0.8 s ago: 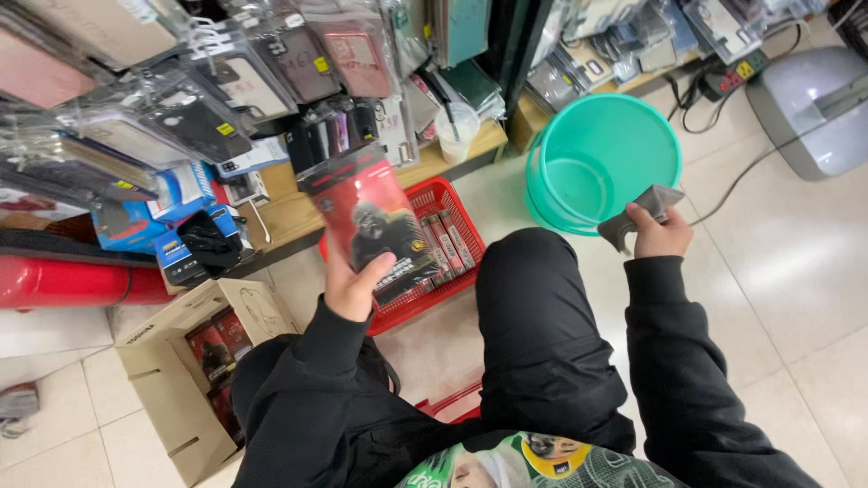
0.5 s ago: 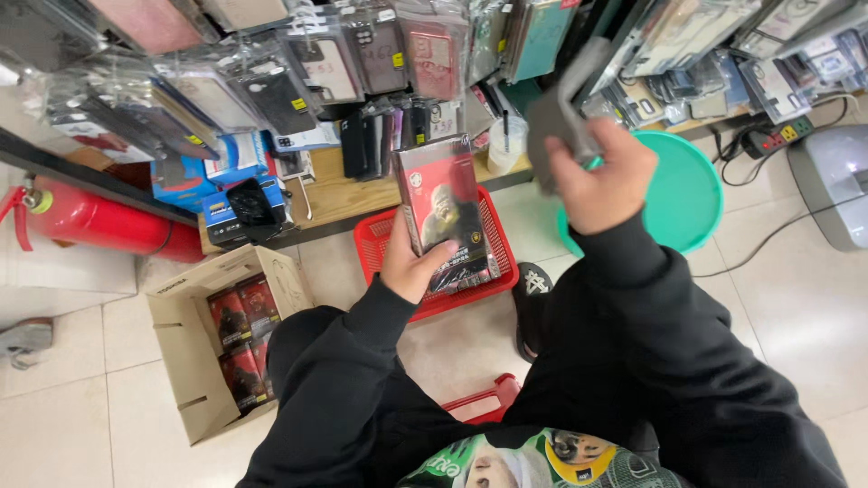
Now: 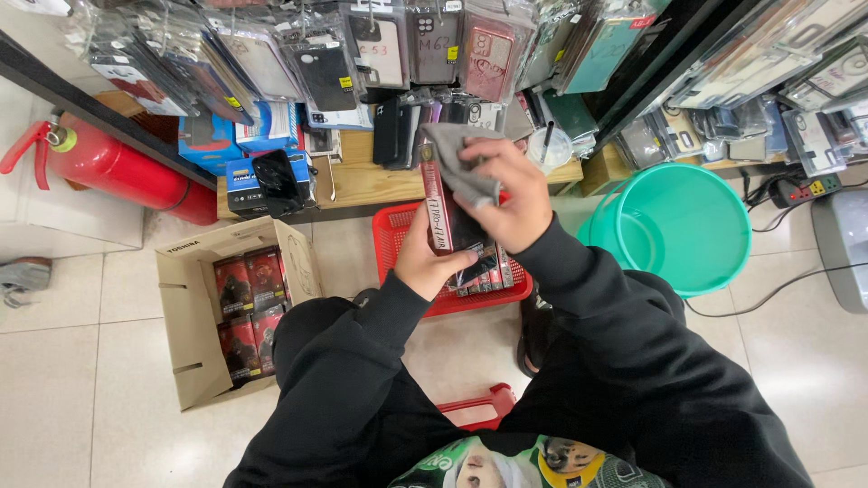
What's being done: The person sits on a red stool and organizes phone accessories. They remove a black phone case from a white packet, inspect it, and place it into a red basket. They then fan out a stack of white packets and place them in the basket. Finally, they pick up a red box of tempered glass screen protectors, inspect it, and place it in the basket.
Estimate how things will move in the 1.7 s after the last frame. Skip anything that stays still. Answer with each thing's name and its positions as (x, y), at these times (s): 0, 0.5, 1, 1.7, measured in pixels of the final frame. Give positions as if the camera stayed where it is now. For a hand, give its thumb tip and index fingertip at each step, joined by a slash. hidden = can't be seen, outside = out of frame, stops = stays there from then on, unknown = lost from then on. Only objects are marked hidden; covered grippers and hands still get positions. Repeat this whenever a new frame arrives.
red screen protector box: (450, 197) (454, 193) (386, 162) (397, 168)
gray cleaning cloth: (464, 163) (456, 198) (475, 239) (427, 234)
left hand: (476, 252)/(447, 191) (439, 229)/(447, 188) (383, 182)/(367, 151) (377, 195)/(377, 159)
right hand: (454, 189)/(470, 186) (435, 258)/(421, 189) (491, 210)/(481, 211) (421, 310)/(388, 269)

